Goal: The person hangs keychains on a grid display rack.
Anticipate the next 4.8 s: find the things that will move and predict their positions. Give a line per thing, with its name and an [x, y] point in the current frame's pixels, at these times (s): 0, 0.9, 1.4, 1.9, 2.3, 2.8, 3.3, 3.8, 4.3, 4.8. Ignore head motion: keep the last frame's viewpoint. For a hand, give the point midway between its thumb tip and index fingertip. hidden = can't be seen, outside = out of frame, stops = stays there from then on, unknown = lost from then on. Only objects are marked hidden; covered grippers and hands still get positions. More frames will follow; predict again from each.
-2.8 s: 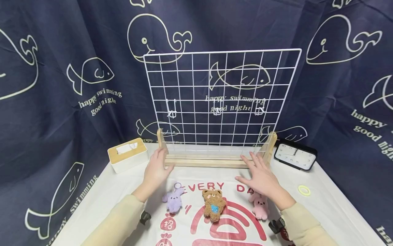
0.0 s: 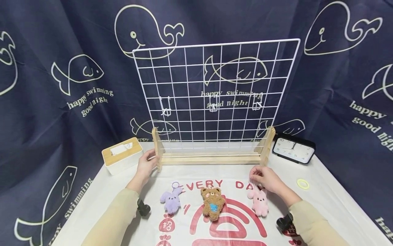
pink plush bunny keychain: [260, 202] [260, 198] [257, 190] [250, 175] [252, 166] [252, 159] [253, 152] [254, 144] [256, 136] [257, 130]
right hand: [254, 177] [258, 170] [259, 164] [260, 156] [261, 146] [263, 139] [265, 130] [266, 120] [269, 109] [271, 103]

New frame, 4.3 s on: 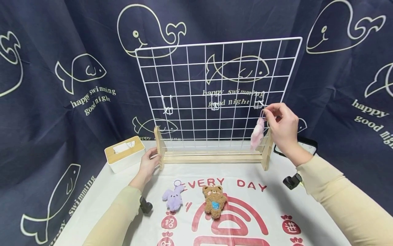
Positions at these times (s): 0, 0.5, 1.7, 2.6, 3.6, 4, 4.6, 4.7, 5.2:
pink plush bunny keychain: [257, 135] [258, 129] [257, 126] stops
right hand: [270, 108] [273, 102] [270, 100] [271, 101] [260, 128] [243, 146] [224, 169] [222, 172] [216, 180]

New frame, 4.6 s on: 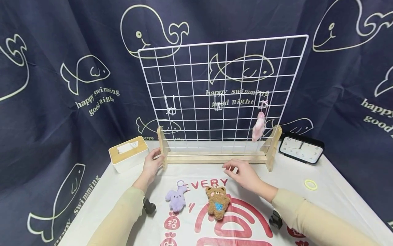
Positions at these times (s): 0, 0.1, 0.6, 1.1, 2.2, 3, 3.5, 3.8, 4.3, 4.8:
brown plush bear keychain: [218, 202] [218, 202] [218, 202] [218, 202] [218, 201] [219, 201] [221, 196] [221, 191] [217, 171] [217, 163]
right hand: [228, 170] [225, 173] [220, 181] [218, 181] [221, 179] [220, 174] [222, 169] [221, 165] [221, 156] [221, 144]

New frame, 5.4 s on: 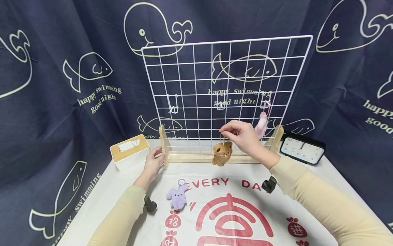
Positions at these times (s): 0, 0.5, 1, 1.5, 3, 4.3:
brown plush bear keychain: [222, 153] [220, 148] [220, 141] [224, 128] [219, 129] [218, 128]
right hand: [225, 132] [224, 123] [224, 115] [227, 103] [224, 102] [230, 112]

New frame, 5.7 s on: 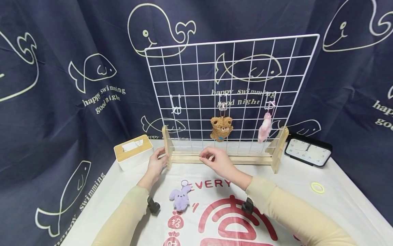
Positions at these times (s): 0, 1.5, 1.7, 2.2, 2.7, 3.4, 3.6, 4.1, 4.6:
right hand: [203, 159] [186, 183] [186, 184] [186, 184] [188, 183] [190, 182] [190, 180] [191, 178] [191, 173]

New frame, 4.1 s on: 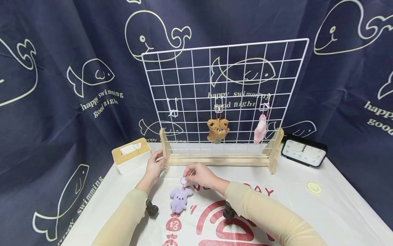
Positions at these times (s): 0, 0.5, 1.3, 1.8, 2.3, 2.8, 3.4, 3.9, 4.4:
purple plush bunny keychain: [179, 200] [182, 193] [184, 181] [183, 177] [181, 171] [181, 163] [177, 157] [175, 150] [172, 143]
right hand: [188, 179] [188, 175] [188, 166] [186, 160] [184, 155] [184, 148] [180, 140] [178, 131] [176, 123]

